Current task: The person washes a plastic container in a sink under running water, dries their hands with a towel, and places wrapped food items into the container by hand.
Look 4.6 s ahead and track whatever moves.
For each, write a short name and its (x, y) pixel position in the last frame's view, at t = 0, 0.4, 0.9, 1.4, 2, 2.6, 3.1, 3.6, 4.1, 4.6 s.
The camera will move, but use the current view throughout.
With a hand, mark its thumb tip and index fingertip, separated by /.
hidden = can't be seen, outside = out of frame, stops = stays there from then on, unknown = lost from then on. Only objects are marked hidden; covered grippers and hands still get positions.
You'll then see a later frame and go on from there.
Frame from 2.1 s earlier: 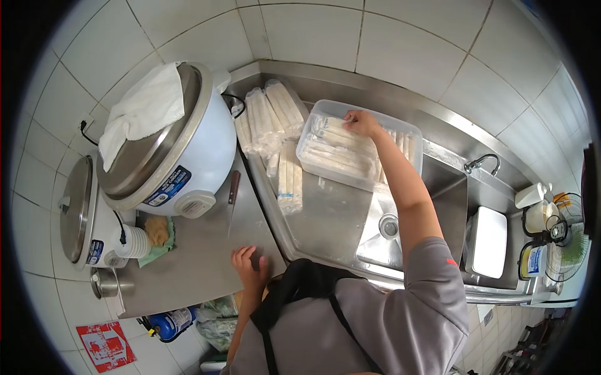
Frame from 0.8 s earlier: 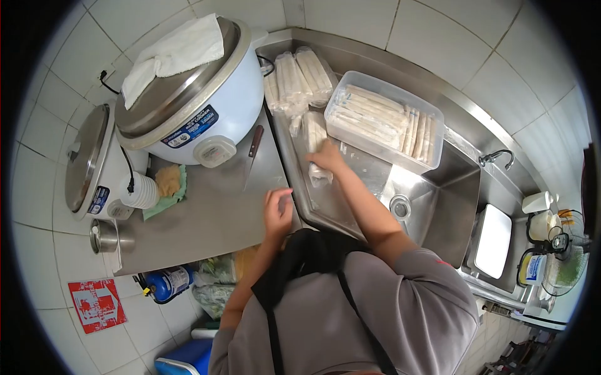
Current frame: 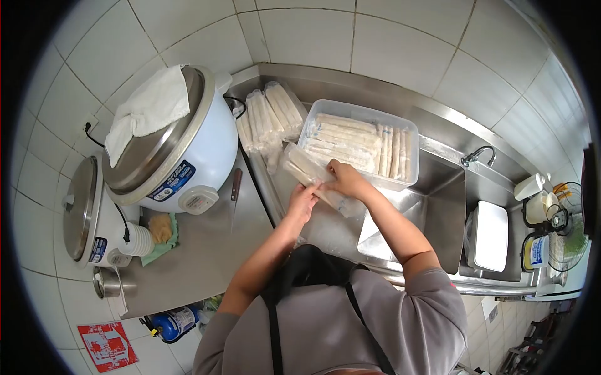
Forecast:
plastic pack of pale rolls with blue label: (317, 178) (318, 176) (342, 130) (351, 115) (346, 118) (341, 120) stops
plastic pack of pale rolls: (284, 108) (284, 108) (284, 108) (284, 108) (284, 108) (284, 108) (282, 106) (368, 114) (388, 147) (387, 147)
left hand: (316, 180)/(316, 178) (315, 177)/(314, 173) (294, 162)/(304, 165) (271, 212)/(271, 204) (258, 249)/(255, 243) stops
right hand: (320, 186)/(330, 167) (323, 178)/(330, 168) (351, 135)/(351, 125) (352, 122)/(348, 116) (353, 126)/(352, 114) (293, 102)/(303, 93) (280, 108)/(288, 101) (372, 119)/(380, 109) (391, 149)/(397, 147) (388, 153)/(390, 154)

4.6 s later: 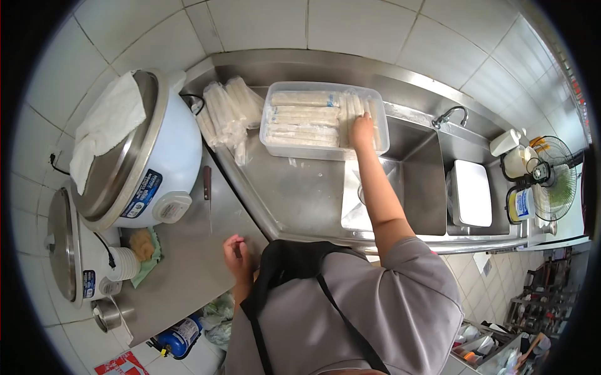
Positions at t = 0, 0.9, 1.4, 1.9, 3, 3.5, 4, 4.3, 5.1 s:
plastic pack of pale rolls: (224, 112) (220, 109) (244, 100) (371, 116) stops
left hand: (242, 244)/(237, 237) (239, 254)/(234, 251) stops
right hand: (356, 125)/(358, 126) (216, 109)/(224, 102) (251, 99)/(255, 86) (374, 115)/(379, 109) (381, 114)/(383, 114) (378, 115)/(379, 117) (362, 118)/(366, 103) (357, 118)/(365, 104) (221, 113)/(234, 99)

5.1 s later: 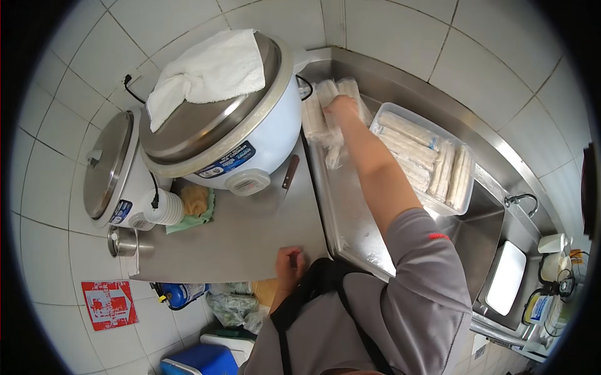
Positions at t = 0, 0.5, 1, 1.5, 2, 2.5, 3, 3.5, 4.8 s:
plastic pack of pale rolls: (332, 108) (359, 98) (399, 165) stops
plastic pack of pale rolls: (352, 94) (352, 94) (352, 94) (350, 107) (378, 92) (408, 146) (415, 149) stops
plastic pack of pale rolls: hidden hidden hidden hidden (359, 105) (359, 105) (355, 104) (350, 96) (418, 132)
right hand: (327, 109)/(344, 100) (362, 107)/(370, 93) (403, 159)/(405, 152) (350, 100)/(358, 99) (380, 96)/(385, 84) (407, 146)/(409, 133) (347, 106)/(355, 102) (344, 94)/(345, 96) (321, 110)/(328, 106)

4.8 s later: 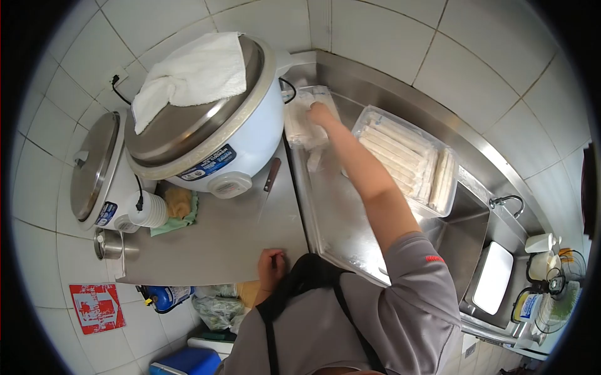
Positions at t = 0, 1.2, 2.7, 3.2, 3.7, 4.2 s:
plastic pack of pale rolls: (305, 120) (304, 125) (390, 133) stops
left hand: (279, 255)/(280, 253) (277, 255)/(280, 254) (276, 255)/(279, 254) (278, 255)/(279, 254) (279, 255)/(280, 253) (308, 143)/(294, 137)
right hand: (304, 113)/(311, 109) (292, 138)/(306, 134) (353, 129)/(362, 115) (306, 127)/(318, 117) (308, 121)/(317, 117) (309, 138)/(321, 132)

